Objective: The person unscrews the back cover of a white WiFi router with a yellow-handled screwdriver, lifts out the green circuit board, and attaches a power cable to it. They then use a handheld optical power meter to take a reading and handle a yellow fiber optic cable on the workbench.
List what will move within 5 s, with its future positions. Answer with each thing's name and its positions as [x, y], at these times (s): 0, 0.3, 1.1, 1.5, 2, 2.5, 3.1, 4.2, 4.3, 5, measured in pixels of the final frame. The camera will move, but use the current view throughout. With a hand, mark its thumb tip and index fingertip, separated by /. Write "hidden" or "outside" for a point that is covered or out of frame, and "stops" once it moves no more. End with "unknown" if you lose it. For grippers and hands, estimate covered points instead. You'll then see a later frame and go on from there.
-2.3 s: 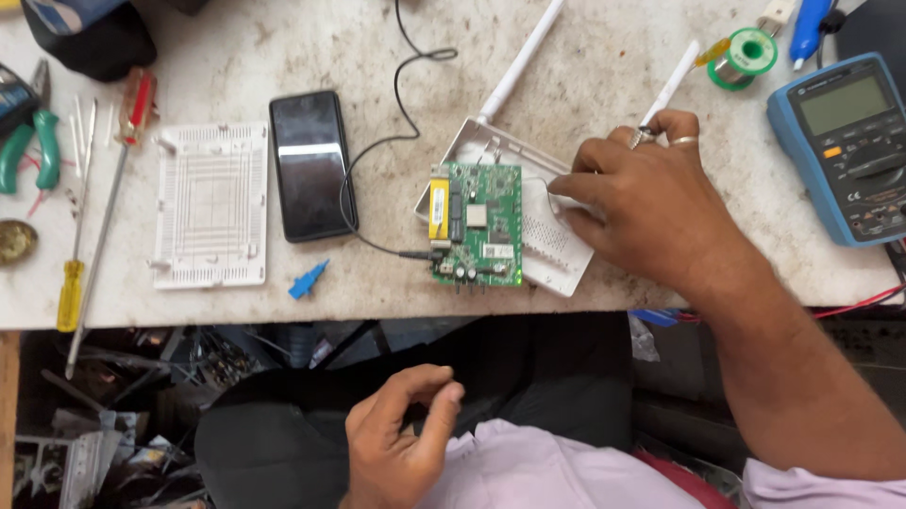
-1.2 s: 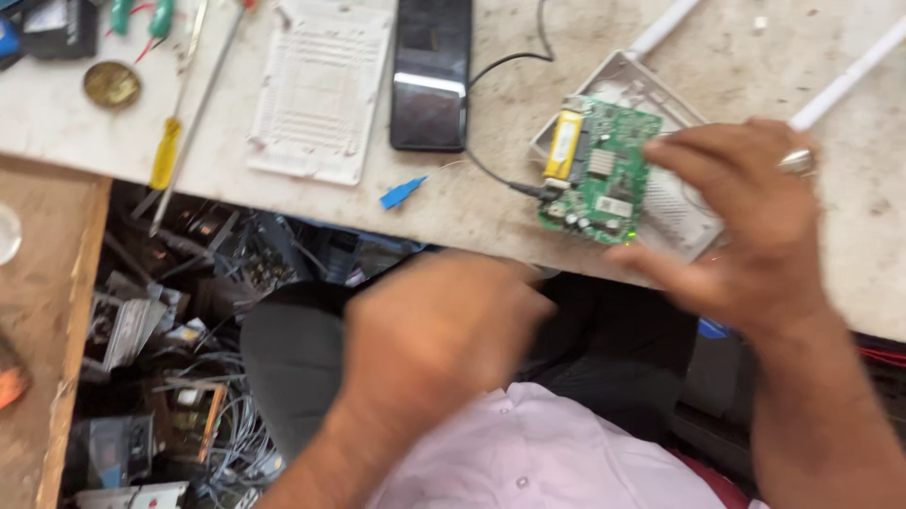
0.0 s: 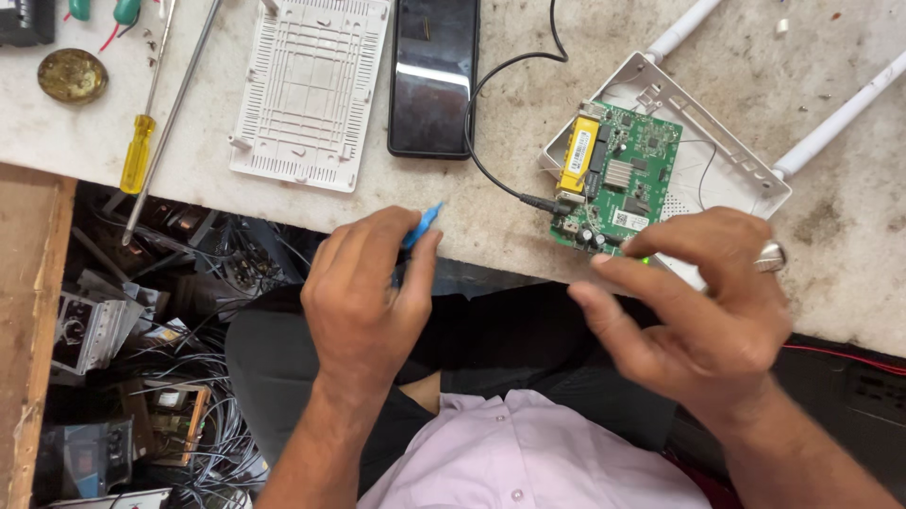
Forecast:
orange optical power meter: outside outside outside outside outside outside outside [436, 294] [436, 289] [444, 292]
blue square fiber adapter: [411, 238] [417, 226] [418, 221] [407, 226] [393, 232] [357, 180] [307, 110] stops
left hand: [431, 236]/[411, 219] [435, 278]/[407, 268] [433, 234]/[413, 206] [428, 235]/[418, 207] [414, 239]/[405, 211] [355, 177]/[320, 122] [14, 355]/outside [364, 383]/[338, 298] [368, 377]/[351, 292] [387, 387]/[367, 310]
right hand: [575, 285]/[605, 264] [604, 344]/[626, 329] [471, 224]/[446, 210] [451, 208]/[452, 211] [463, 187]/[464, 209] [452, 210]/[448, 207] [394, 364]/[377, 333] [447, 345]/[405, 263] [432, 378]/[408, 260] [433, 367]/[423, 254]

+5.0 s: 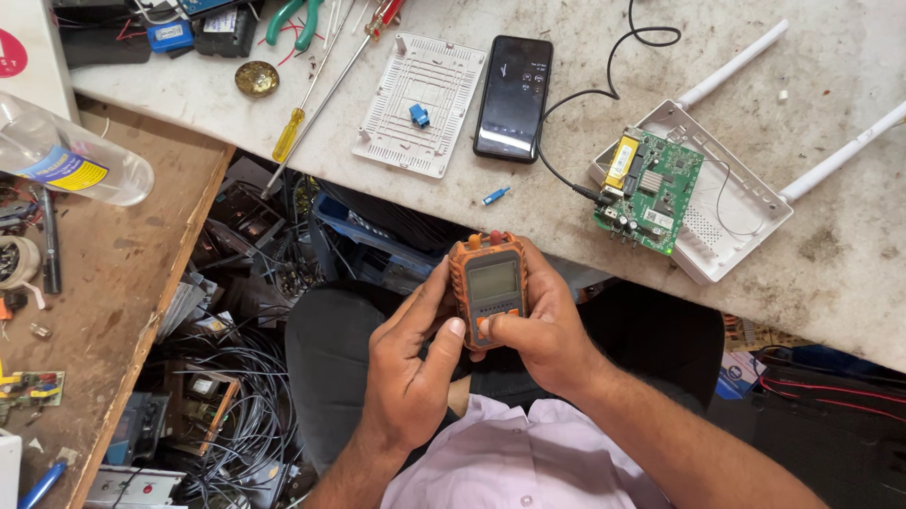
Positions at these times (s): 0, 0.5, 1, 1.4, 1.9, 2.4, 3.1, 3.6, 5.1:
orange optical power meter: [490, 288] [481, 300] [466, 311] [488, 306] [494, 288] [483, 289] [481, 291] [481, 290] [513, 210]
left hand: [452, 322]/[446, 256] [442, 271]/[429, 237] [446, 265]/[449, 260] [429, 252]/[437, 228] [479, 318]/[471, 258] [471, 319]/[459, 254] [467, 318]/[457, 256] [468, 317]/[457, 256] [497, 243]/[488, 183]
right hand: [486, 322]/[486, 235] [471, 333]/[465, 258] [460, 343]/[447, 288] [478, 335]/[471, 274] [510, 302]/[499, 234] [514, 306]/[489, 235] [496, 323]/[481, 237] [503, 323]/[484, 233] [532, 243]/[530, 166]

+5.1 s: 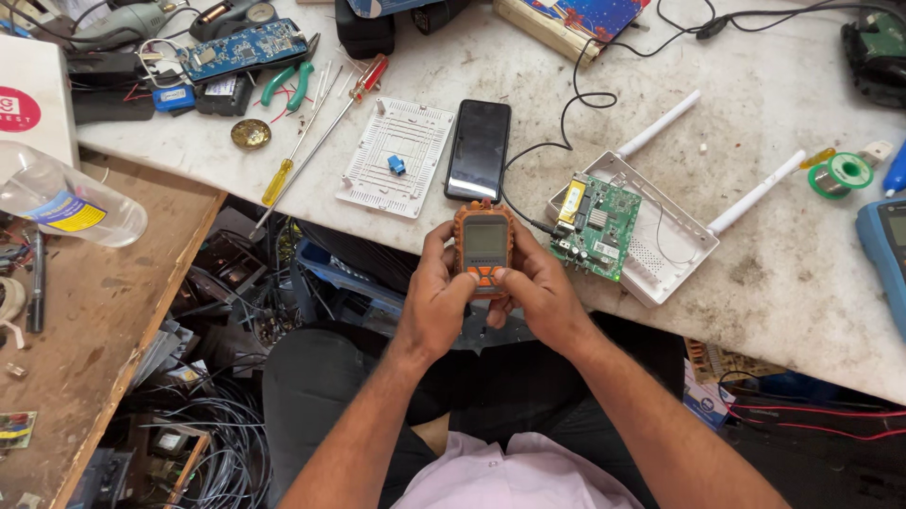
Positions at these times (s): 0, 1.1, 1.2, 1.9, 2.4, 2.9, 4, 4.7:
orange optical power meter: [484, 249] [481, 252] [482, 252] [478, 287] [509, 326] [515, 322] [513, 325] [507, 342]
blue fiber connector with thin pigtail: [464, 233] [464, 233] [464, 233] [464, 233] [485, 249] [504, 265] [509, 287] [503, 276]
left hand: [468, 276]/[459, 223] [465, 270]/[460, 228] [466, 271]/[460, 227] [429, 247]/[437, 235] [480, 232]/[469, 227] [505, 249]/[498, 257] [511, 275]/[505, 278] [512, 286]/[503, 292]
right hand: [499, 274]/[495, 207] [498, 276]/[493, 210] [498, 276]/[492, 210] [482, 311]/[480, 259] [515, 334]/[502, 291] [531, 338]/[511, 286] [509, 337]/[505, 300] [504, 346]/[499, 313]

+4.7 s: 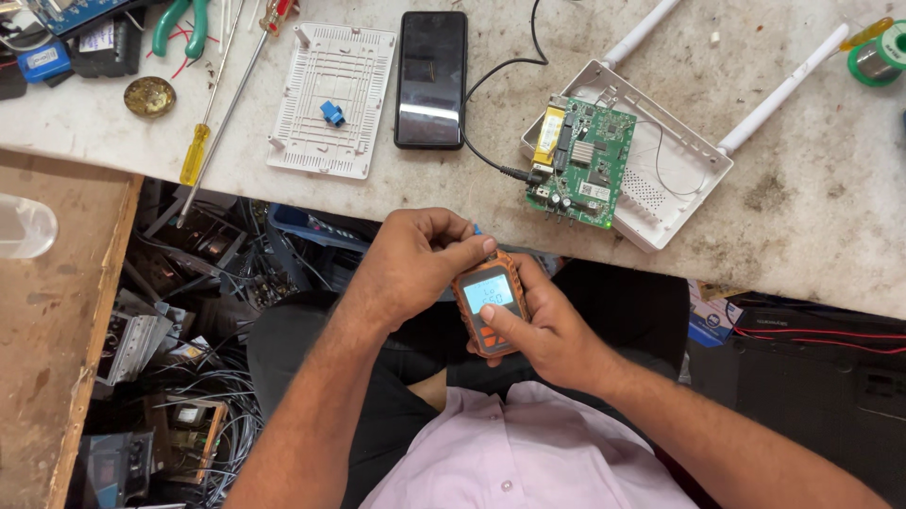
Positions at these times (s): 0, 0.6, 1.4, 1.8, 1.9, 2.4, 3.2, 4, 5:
blue fiber connector with thin pigtail: [477, 233] [476, 231] [471, 238] [463, 248] [462, 246] [471, 248] [473, 250] [474, 239] [470, 238]
left hand: [488, 244]/[481, 249] [486, 240]/[473, 225] [459, 188]/[460, 181] [445, 190]/[456, 189] [438, 184]/[453, 181] [457, 223]/[474, 183] [463, 236]/[469, 174] [530, 161]/[521, 153] [523, 150]/[510, 166]
right hand: [487, 311]/[481, 271] [483, 308]/[476, 277] [481, 302]/[470, 268] [474, 309]/[464, 279] [476, 309]/[464, 279] [497, 312]/[471, 281] [493, 311]/[472, 279] [487, 306]/[467, 270] [486, 304]/[466, 270]

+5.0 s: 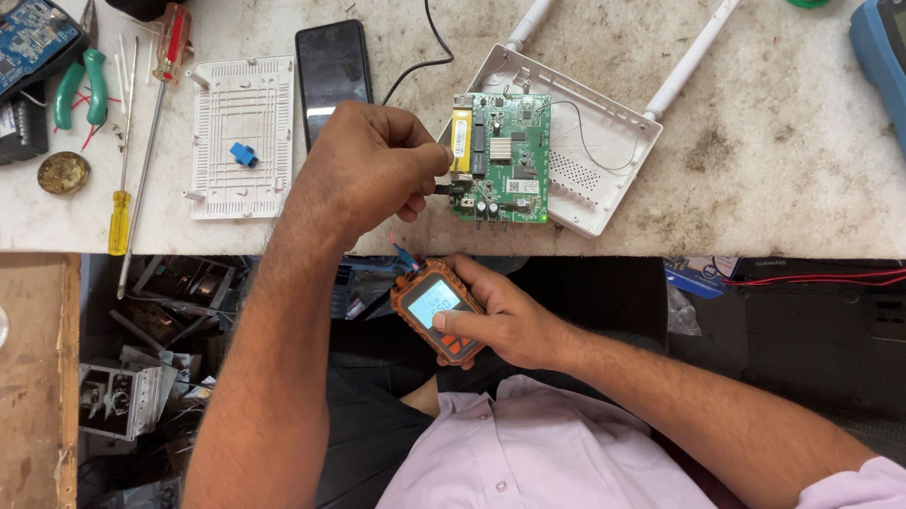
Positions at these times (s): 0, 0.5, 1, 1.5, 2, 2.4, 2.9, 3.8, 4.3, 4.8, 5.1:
orange optical power meter: [437, 311] [440, 312] [448, 307] [447, 309] [450, 313] [454, 314] [457, 314] [447, 333] [445, 332] [446, 335] [464, 323]
blue fiber connector with thin pigtail: [405, 257] [401, 254] [387, 231] [375, 218] stops
left hand: [441, 155]/[433, 173] [416, 262]/[416, 264] [397, 233]/[404, 249] [362, 255]/[377, 242] [393, 291]/[407, 267] [399, 294]/[416, 270] [400, 292]/[419, 269] [414, 279]/[417, 271] [403, 297]/[412, 279] [402, 309]/[414, 290] [399, 369]/[387, 319]
right hand: [438, 319]/[419, 284] [439, 323]/[420, 282] [449, 323]/[435, 290] [475, 340]/[429, 256] [460, 349]/[429, 269] [463, 349]/[428, 274] [462, 348]/[430, 277] [464, 366]/[425, 304] [462, 366]/[421, 307] [462, 366]/[426, 302] [465, 360]/[428, 283]

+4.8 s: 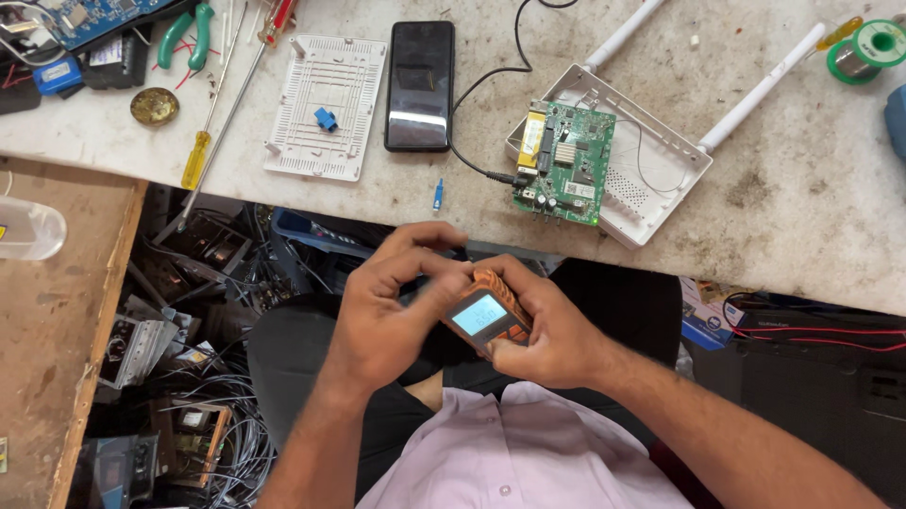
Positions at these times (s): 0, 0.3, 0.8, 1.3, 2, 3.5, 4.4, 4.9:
orange optical power meter: [484, 314] [503, 308] [530, 332] [522, 326] [535, 324] [548, 355] [142, 365] [6, 379]
left hand: [455, 278]/[465, 265] [450, 327]/[449, 278] [525, 367]/[518, 334] [483, 328]/[485, 299] [514, 329]/[483, 289] [508, 362]/[536, 332] [212, 355]/[223, 356] unknown
right hand: [490, 349]/[465, 284] [506, 335]/[473, 265] [565, 286]/[473, 268] [561, 271]/[479, 264] [564, 286]/[490, 290] [575, 280]/[486, 261] [463, 484]/[412, 393] [549, 505]/[491, 462]

